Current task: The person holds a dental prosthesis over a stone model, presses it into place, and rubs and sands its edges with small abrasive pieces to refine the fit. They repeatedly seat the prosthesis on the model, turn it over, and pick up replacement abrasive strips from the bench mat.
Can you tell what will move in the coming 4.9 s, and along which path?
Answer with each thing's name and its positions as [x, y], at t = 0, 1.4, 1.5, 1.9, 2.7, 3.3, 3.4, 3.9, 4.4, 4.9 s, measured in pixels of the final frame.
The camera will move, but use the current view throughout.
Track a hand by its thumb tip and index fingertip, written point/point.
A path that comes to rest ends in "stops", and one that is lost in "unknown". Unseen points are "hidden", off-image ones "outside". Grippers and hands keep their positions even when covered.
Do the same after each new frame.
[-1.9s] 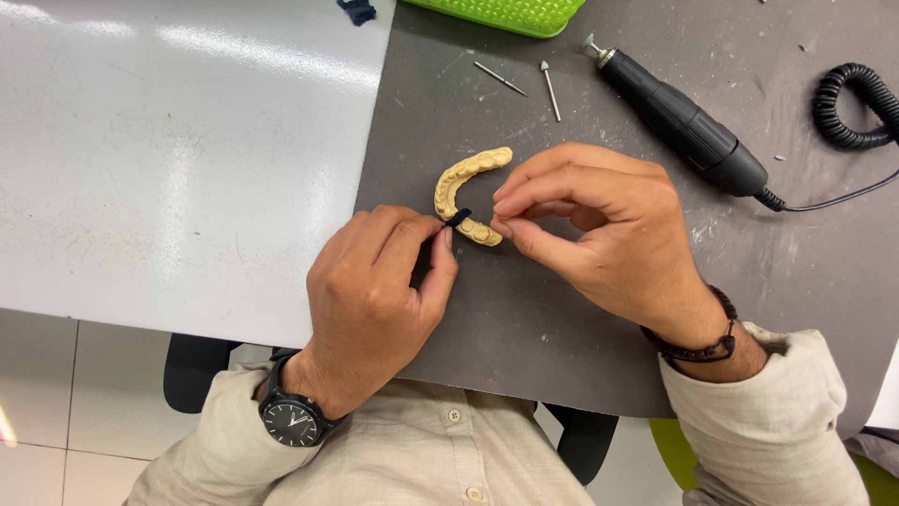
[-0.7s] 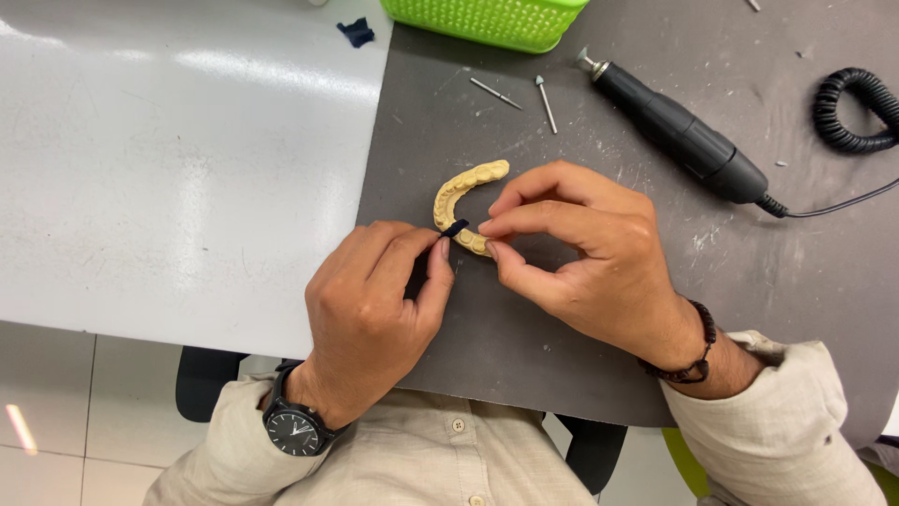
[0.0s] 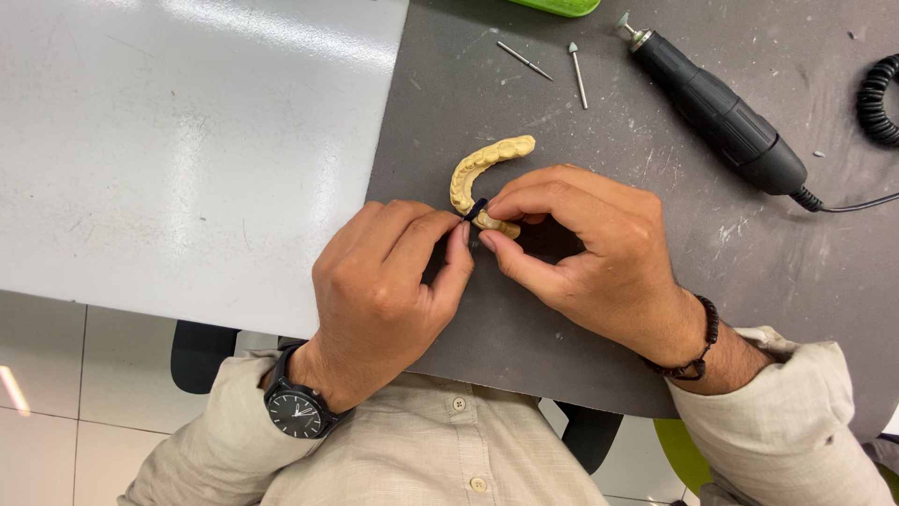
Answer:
yellow horseshoe-shaped dental model: [462, 179] [460, 181] [460, 181] [457, 183] [455, 186] [459, 162] [460, 161] [463, 161] [465, 173] [466, 153]
small ivory dental crown: [486, 221] [479, 221] [480, 220] [479, 219] [480, 221] [487, 202] [486, 203] [489, 195] [509, 178] [486, 192]
dark blue paper strip: [475, 211] [473, 217] [473, 217] [473, 217] [481, 213] [481, 213] [481, 213] [481, 213] [506, 207] [485, 223]
left hand: [461, 230]/[450, 226] [464, 227]/[453, 223] [463, 228]/[452, 224] [464, 231]/[453, 223] [449, 267]/[449, 237] [445, 200]/[454, 186] [444, 206]/[449, 193] [451, 207]/[463, 179] [466, 200]/[475, 161] [441, 218]/[457, 203]
right hand: [490, 235]/[503, 210] [489, 242]/[490, 225] [486, 246]/[487, 225] [485, 232]/[488, 216] [489, 232]/[492, 209] [498, 221]/[500, 189] [493, 223]/[496, 192] [490, 212]/[501, 184] [495, 219]/[519, 166] [492, 218]/[496, 189]

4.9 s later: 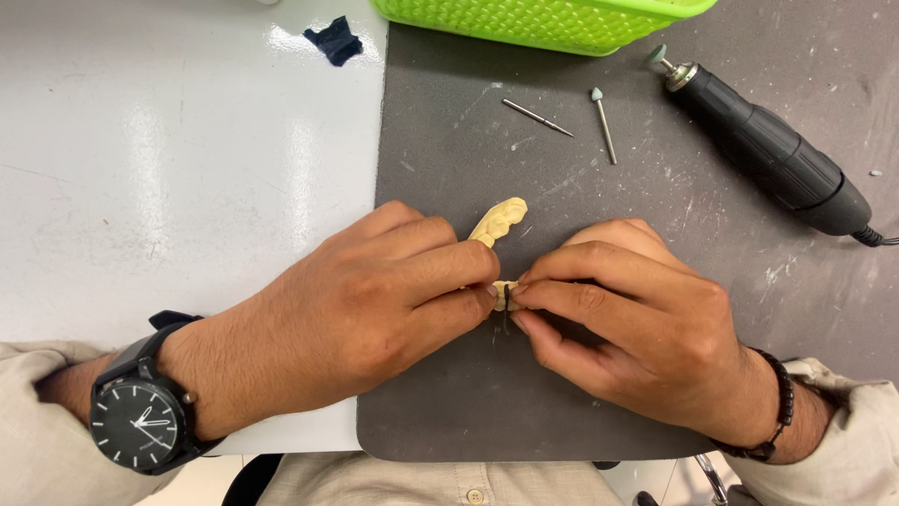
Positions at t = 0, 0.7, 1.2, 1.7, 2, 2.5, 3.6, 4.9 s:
yellow horseshoe-shaped dental model: [480, 242] [478, 255] [478, 258] [482, 256] [470, 268] [481, 248] [477, 252] [475, 257]
left hand: [463, 331]/[480, 309] [470, 320]/[475, 314] [474, 320]/[471, 313] [476, 322]/[472, 310] [476, 333]/[475, 315] [499, 351]/[483, 306] [467, 337]/[480, 316] [479, 335]/[497, 309]
right hand: [520, 313]/[525, 294] [522, 308]/[521, 287] [521, 316]/[524, 293] [522, 311]/[523, 291] [558, 296]/[565, 272] [511, 314]/[530, 287] [522, 319]/[522, 289] [527, 313]/[525, 285]

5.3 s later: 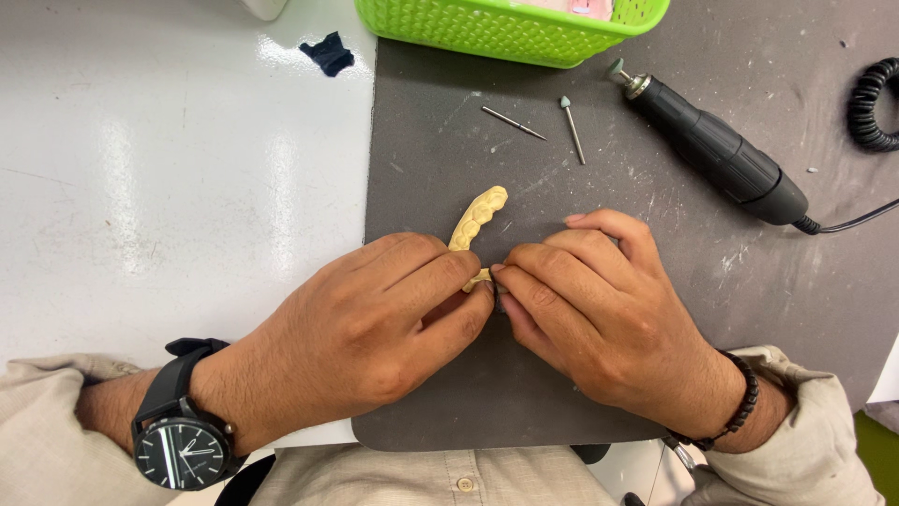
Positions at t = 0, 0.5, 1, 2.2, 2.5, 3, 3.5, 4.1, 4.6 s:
small ivory dental crown: [512, 284] [527, 283] [555, 304] [490, 329] [492, 350] [509, 385] [513, 402] stops
black corded rotary handpiece: [718, 150] [718, 150] [718, 150] [727, 143] [704, 236] [656, 318] [639, 320] stops
left hand: [464, 319]/[480, 294] [460, 320]/[472, 297] [470, 311]/[475, 280] [482, 345]/[484, 320] [483, 368]/[483, 343] [503, 402]/[491, 378] [503, 422]/[496, 398] stops
right hand: [510, 304]/[505, 272] [534, 297]/[540, 270] [571, 289]/[579, 265] [670, 132]/[706, 96] [626, 199]/[665, 155] [501, 413]/[591, 354] [464, 449]/[610, 381] [465, 451]/[602, 376] [466, 449]/[600, 376]

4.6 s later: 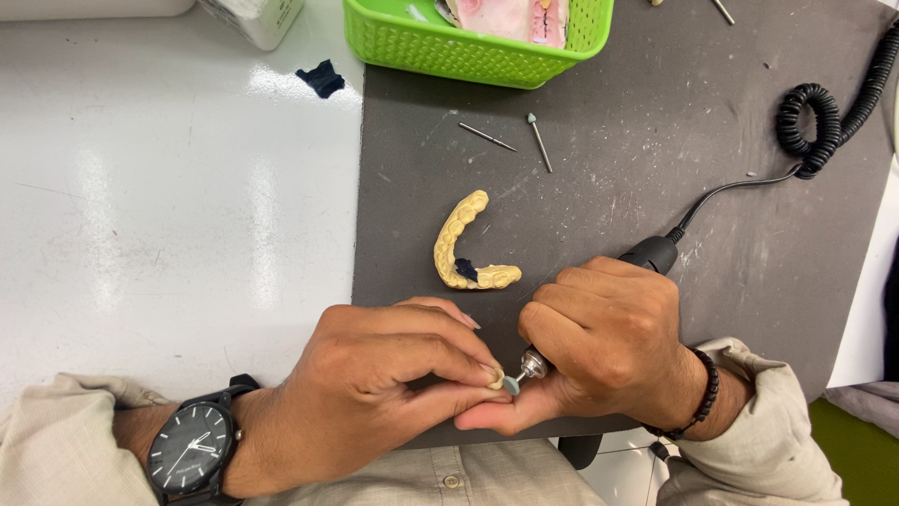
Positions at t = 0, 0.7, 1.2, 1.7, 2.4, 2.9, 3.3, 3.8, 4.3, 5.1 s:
small ivory dental crown: [496, 379] [496, 382] [496, 383] [495, 381] [485, 333] [514, 306] [556, 302] [561, 286] [546, 261] [555, 238]
black corded rotary handpiece: [601, 304] [599, 304] [599, 303] [598, 306] [665, 202] [687, 166] stops
left hand: [490, 402]/[481, 377] [487, 406]/[483, 379] [488, 407]/[481, 379] [487, 404]/[478, 379] [478, 353]/[477, 327] [498, 314]/[513, 290] [533, 317]/[547, 289] [507, 271]/[489, 258] [475, 292]/[511, 277] [467, 264]/[499, 233]
right hand: [456, 433]/[574, 357] [458, 428]/[573, 359] [459, 433]/[569, 356] [464, 434]/[573, 361] [598, 208]/[622, 183] [536, 309]/[566, 283] [555, 313]/[579, 313] [559, 296]/[583, 294] [546, 265]/[565, 252] [556, 246]/[564, 227]

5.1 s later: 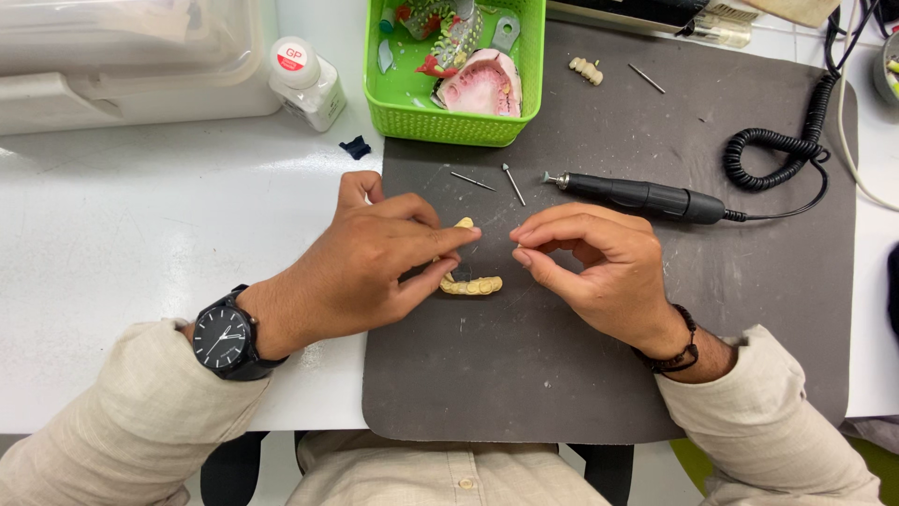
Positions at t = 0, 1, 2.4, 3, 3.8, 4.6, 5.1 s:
small ivory dental crown: [518, 247] [505, 265] [471, 292] hidden hidden hidden [457, 305]
left hand: [452, 267]/[473, 241] [458, 335]/[489, 225] [467, 308]/[477, 241] [462, 310]/[477, 239] [458, 291]/[477, 264] [460, 326]/[461, 293] [403, 182]/[400, 160]
right hand: [522, 254]/[523, 237] [510, 277]/[513, 253] [476, 306]/[472, 285] [477, 304]/[469, 283] [479, 304]/[494, 264] [479, 312]/[480, 283] [477, 327]/[475, 291]

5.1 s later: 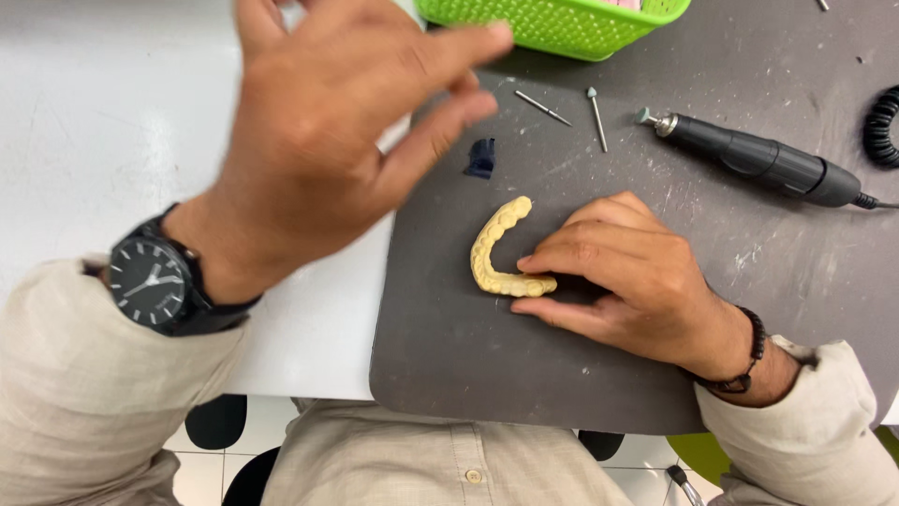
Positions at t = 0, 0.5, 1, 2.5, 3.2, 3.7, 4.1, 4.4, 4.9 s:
dark blue paper scrap: [382, 34] [382, 34] [384, 36] [566, 159] [537, 184] [541, 173] [541, 174] [529, 146] [488, 118]
left hand: [473, 103]/[473, 64] [482, 496]/[474, 424] [387, 62]/[378, 17] [562, 184]/[575, 157] [539, 206]/[580, 150] [532, 186]/[545, 98] [527, 181]/[539, 88] [509, 161]/[517, 70] [463, 116]/[482, 48]
right hand: [521, 305]/[531, 263] [505, 305]/[508, 267] [513, 310]/[521, 267] [591, 156]/[611, 118] [576, 162]/[572, 122] [573, 166]/[570, 139] [580, 172]/[573, 118] [627, 139]/[589, 109] [564, 181]/[570, 144]

